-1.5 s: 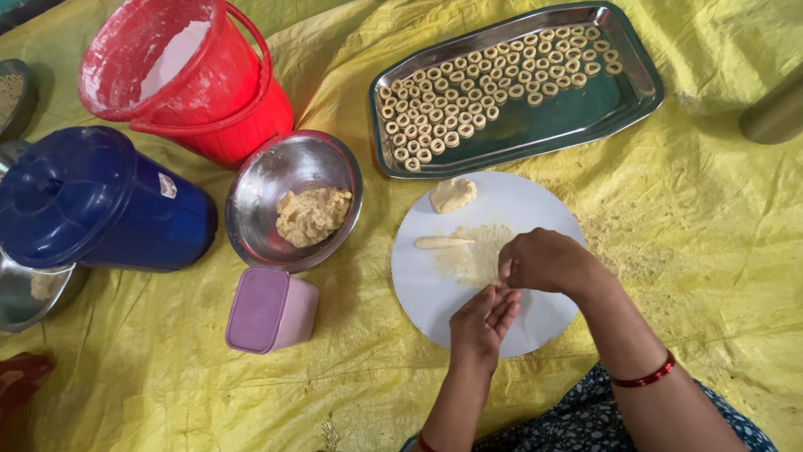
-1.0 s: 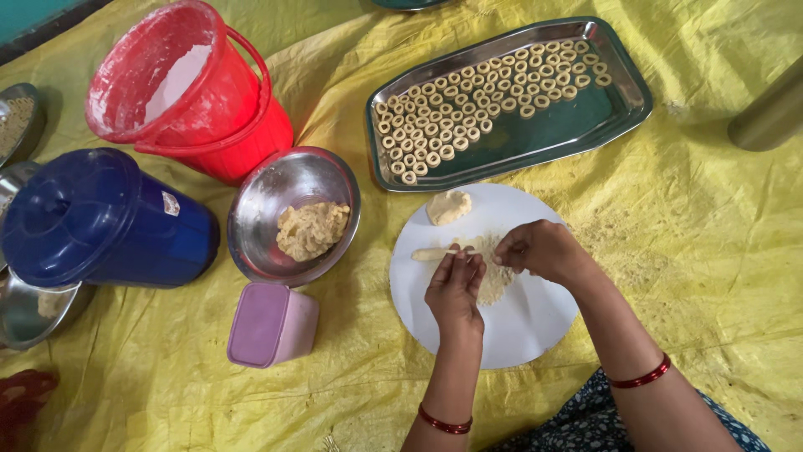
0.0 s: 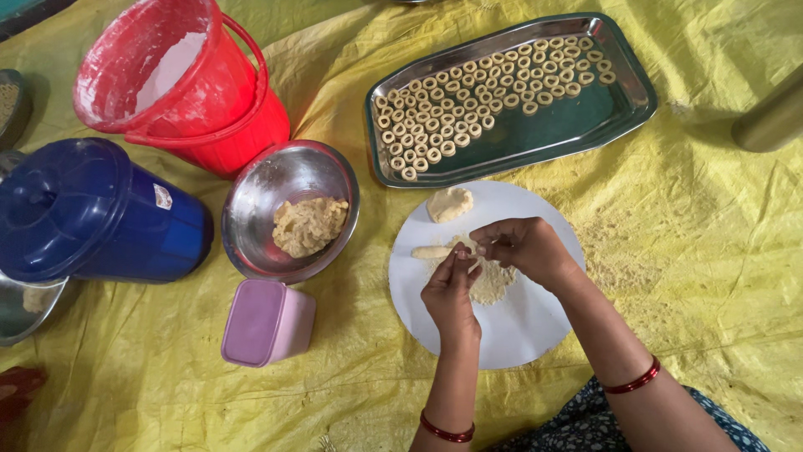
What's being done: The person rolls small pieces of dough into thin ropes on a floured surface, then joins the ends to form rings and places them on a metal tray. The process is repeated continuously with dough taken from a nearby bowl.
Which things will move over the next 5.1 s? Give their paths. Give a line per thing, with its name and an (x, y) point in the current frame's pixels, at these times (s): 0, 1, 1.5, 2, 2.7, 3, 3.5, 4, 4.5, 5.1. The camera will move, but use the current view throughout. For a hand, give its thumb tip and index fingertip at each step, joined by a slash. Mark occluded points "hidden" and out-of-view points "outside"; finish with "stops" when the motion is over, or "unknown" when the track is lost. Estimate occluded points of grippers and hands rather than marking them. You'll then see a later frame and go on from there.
small dough ring: (468, 255) (478, 258) (482, 277) (482, 268) (482, 152) (492, 109) (500, 116) stops
left hand: (463, 254)/(461, 244) (472, 262)/(471, 253) (476, 271)/(469, 249) (467, 264)/(476, 260) (473, 150)/(473, 139) (489, 111)/(496, 94) (492, 111)/(505, 100) (487, 114)/(493, 105) (479, 109)/(491, 93) (478, 111)/(492, 99)
right hand: (488, 252)/(480, 236) (481, 256)/(475, 237) (496, 235)/(483, 220) (529, 216)/(515, 196) (510, 236)/(495, 226) (501, 237)/(490, 227) (497, 234)/(489, 227) (498, 233)/(492, 225) stops

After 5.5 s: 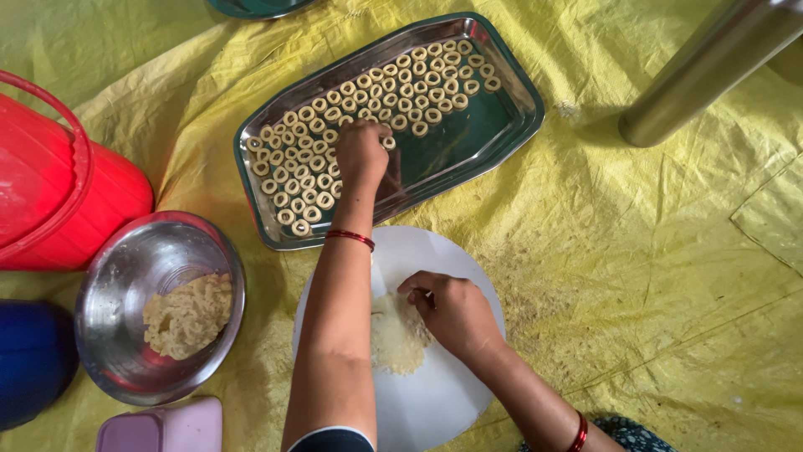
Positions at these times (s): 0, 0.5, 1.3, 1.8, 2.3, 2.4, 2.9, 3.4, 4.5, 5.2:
thick dough rope: hidden (352, 309) (377, 315) (378, 311) (377, 307) (378, 315) (379, 314) (378, 314) (382, 320) (380, 330)
left hand: (374, 138)/(388, 131) (340, 341)/(341, 320) (421, 361)/(384, 318) (422, 351)/(382, 314) (419, 342)/(382, 307) (425, 364)/(388, 328) (423, 352)/(382, 317) (425, 347)/(388, 308) (429, 361)/(397, 318) (372, 373)/(363, 350)
right hand: (414, 297)/(406, 289) (434, 288)/(419, 277) (441, 288)/(428, 279) (438, 292)/(424, 282) (434, 291)/(421, 280) (434, 290)/(420, 280) (432, 295)/(418, 285) (432, 292)/(418, 281) (430, 298)/(416, 288) (416, 315)/(407, 304)

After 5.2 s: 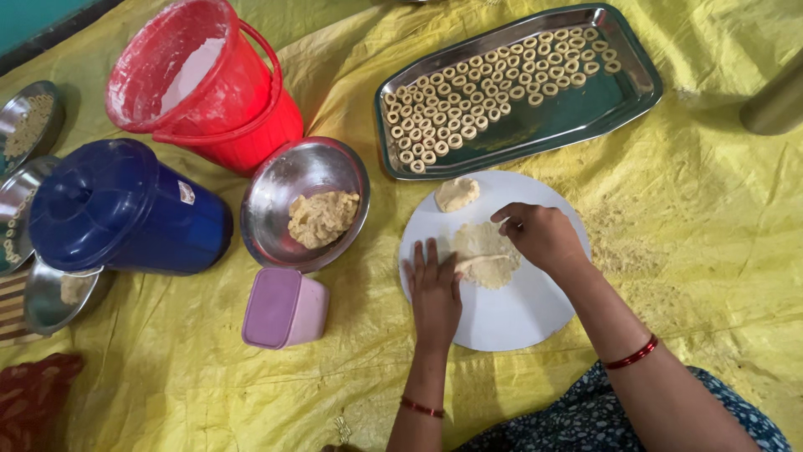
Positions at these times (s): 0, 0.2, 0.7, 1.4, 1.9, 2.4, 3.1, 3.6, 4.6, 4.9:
left hand: (459, 272)/(453, 253) (459, 259)/(460, 245) (458, 255)/(456, 244) (457, 254)/(455, 243) (457, 254)/(455, 243) (457, 254)/(456, 244) (456, 254)/(456, 243) (457, 256)/(456, 245) (460, 252)/(449, 241) (454, 249)/(451, 244)
right hand: (505, 226)/(498, 218) (509, 244)/(492, 215) (516, 289)/(503, 255) (524, 280)/(513, 242) (514, 288)/(496, 253) (519, 281)/(503, 250) (524, 270)/(502, 232) (528, 265)/(512, 230) (523, 287)/(500, 255) (522, 302)/(502, 267)

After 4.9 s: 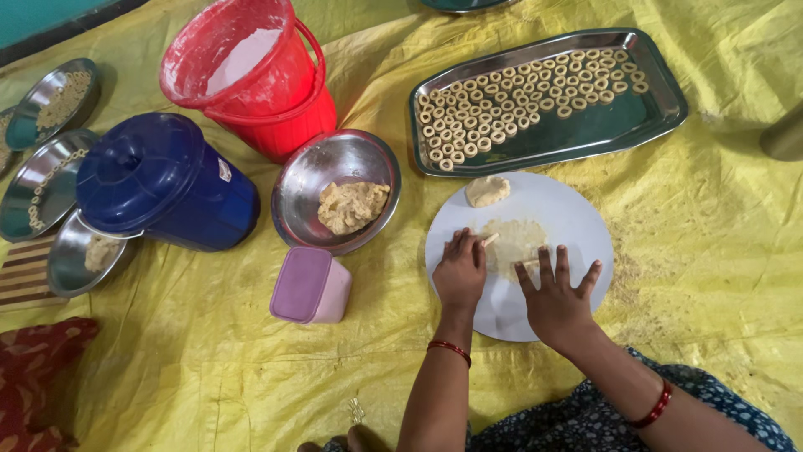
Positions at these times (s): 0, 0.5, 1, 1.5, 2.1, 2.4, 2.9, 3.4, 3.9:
right hand: (540, 299)/(523, 265) (539, 304)/(525, 271) (548, 279)/(537, 245) (544, 282)/(529, 246) (534, 288)/(516, 252) (530, 289)/(516, 254) (521, 269)/(505, 236) (529, 272)/(512, 238) (543, 274)/(523, 240)

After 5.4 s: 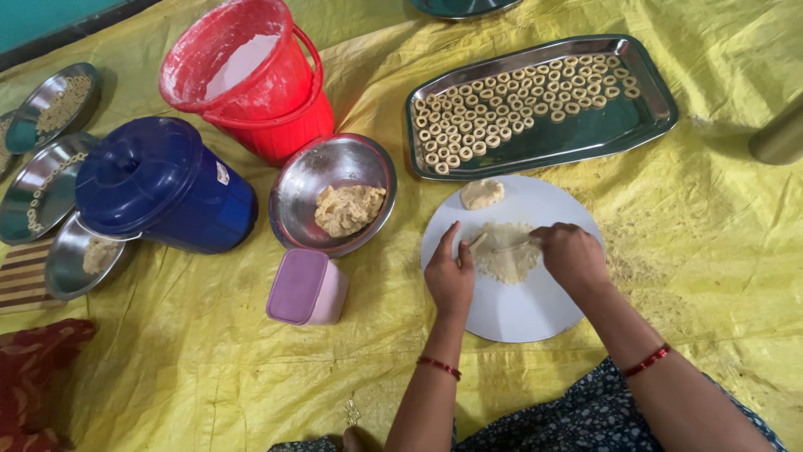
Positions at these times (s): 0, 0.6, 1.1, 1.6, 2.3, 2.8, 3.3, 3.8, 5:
thin dough strip / ring: (532, 241) (520, 264) (503, 251) (502, 253) (510, 261) (504, 264) (505, 261) (512, 166) (543, 96)
left hand: (465, 242)/(460, 225) (504, 265)/(508, 261) (493, 254)/(491, 248) (492, 252)/(496, 248) (505, 264)/(495, 249) (499, 263)/(489, 246) (502, 258)/(494, 245) (505, 168)/(503, 157) (535, 114)/(536, 112)
right hand: (548, 241)/(532, 239) (530, 265)/(528, 260) (525, 262)/(517, 249) (516, 252)/(515, 242) (516, 256)/(511, 247) (515, 261)/(508, 240) (537, 233)/(528, 219) (523, 238)/(517, 234) (521, 231)/(516, 229)

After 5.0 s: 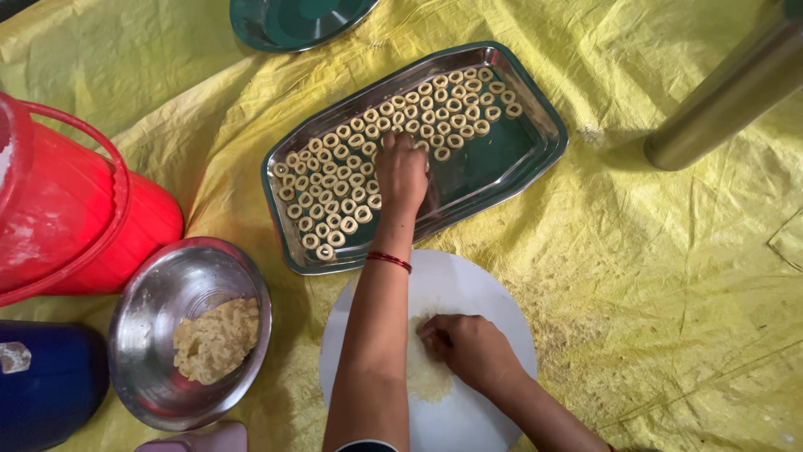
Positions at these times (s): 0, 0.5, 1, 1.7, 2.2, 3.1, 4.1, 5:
thick dough rope: hidden hidden hidden hidden (375, 365) outside (391, 430) (391, 437)
thin dough strip / ring: (422, 148) (425, 152) (417, 172) stops
left hand: (419, 166)/(420, 163) (421, 163)/(420, 160) (416, 169)/(413, 171) (406, 162)/(406, 158) (374, 337)/(365, 327) (481, 439)/(420, 392) (460, 387)/(396, 351) (478, 411)/(420, 362)
right hand: (432, 339)/(427, 332) (431, 339)/(428, 335) (432, 342)/(428, 336) (432, 344)/(426, 337) (452, 313)/(437, 304) (458, 322)/(445, 313) (450, 328)/(439, 318) (446, 327)/(436, 316)

